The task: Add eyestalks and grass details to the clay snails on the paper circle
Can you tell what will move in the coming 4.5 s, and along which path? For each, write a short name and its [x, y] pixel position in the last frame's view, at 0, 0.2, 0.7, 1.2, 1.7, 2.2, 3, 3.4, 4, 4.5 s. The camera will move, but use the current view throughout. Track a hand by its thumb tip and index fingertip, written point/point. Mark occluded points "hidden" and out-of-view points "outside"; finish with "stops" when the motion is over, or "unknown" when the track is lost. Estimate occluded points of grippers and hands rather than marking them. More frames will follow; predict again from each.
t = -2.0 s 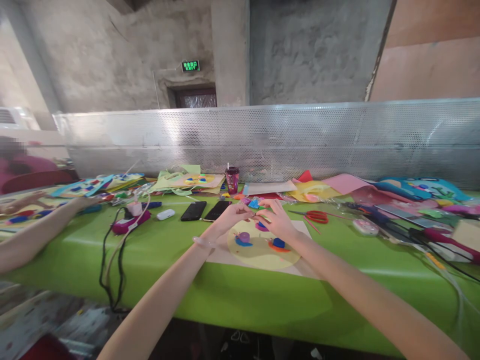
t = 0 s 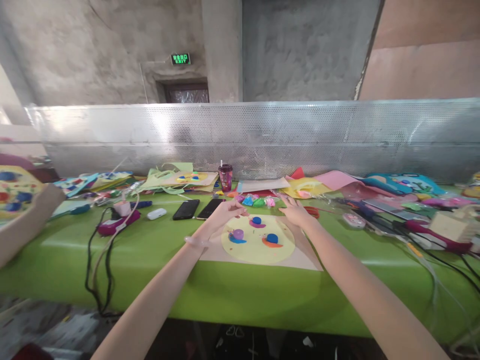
small lump of brown clay: [236, 207] [235, 207] [227, 198] [230, 203] stops
left hand: [247, 209]/[245, 212] [247, 210]/[245, 213] [237, 195]/[236, 197] [237, 202]/[236, 204] [237, 201]/[236, 203] [238, 201]/[237, 200] stops

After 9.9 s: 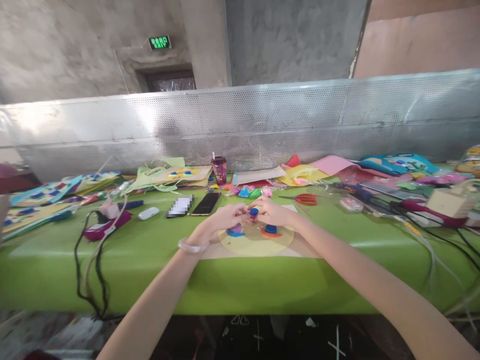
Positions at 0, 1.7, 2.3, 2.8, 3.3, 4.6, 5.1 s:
small lump of brown clay: hidden [238, 210] [237, 209] [234, 203] stops
right hand: [258, 216]/[259, 226] [257, 220]/[259, 228] [260, 215]/[264, 227] [253, 211]/[250, 212] [249, 206]/[248, 207] stops

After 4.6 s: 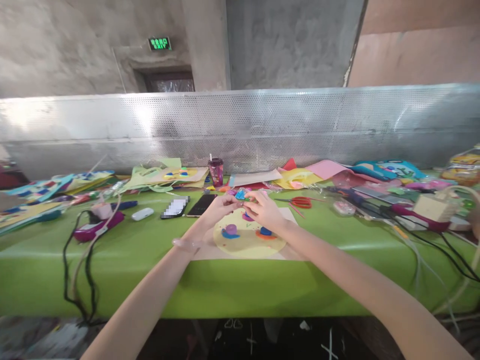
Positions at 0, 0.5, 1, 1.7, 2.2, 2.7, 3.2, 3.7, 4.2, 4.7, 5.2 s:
left hand: [243, 204]/[241, 208] [243, 204]/[242, 206] [242, 203]/[242, 206] [243, 204]/[242, 207] [242, 204]/[242, 206] [242, 203]/[242, 207] [242, 206]/[240, 207] [237, 201]/[234, 204] [231, 199]/[229, 200] stops
right hand: [245, 207]/[244, 208] [247, 206]/[245, 206] [247, 206]/[245, 206] [245, 207]/[245, 206] [247, 206]/[244, 206] [250, 204]/[248, 205] [274, 186]/[274, 187] [275, 191]/[276, 193] [276, 199]/[276, 200] [274, 201]/[275, 200] [272, 206]/[272, 203]

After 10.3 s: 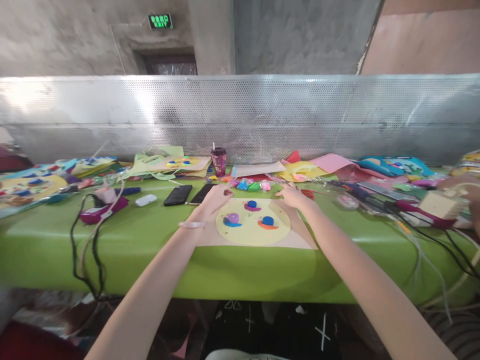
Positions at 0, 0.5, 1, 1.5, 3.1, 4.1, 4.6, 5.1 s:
right hand: [279, 199]/[277, 195] [278, 196]/[277, 194] [278, 199]/[277, 196] [277, 199]/[276, 197] [274, 205]/[264, 208] [272, 208]/[258, 211] [268, 211]/[257, 213] unknown

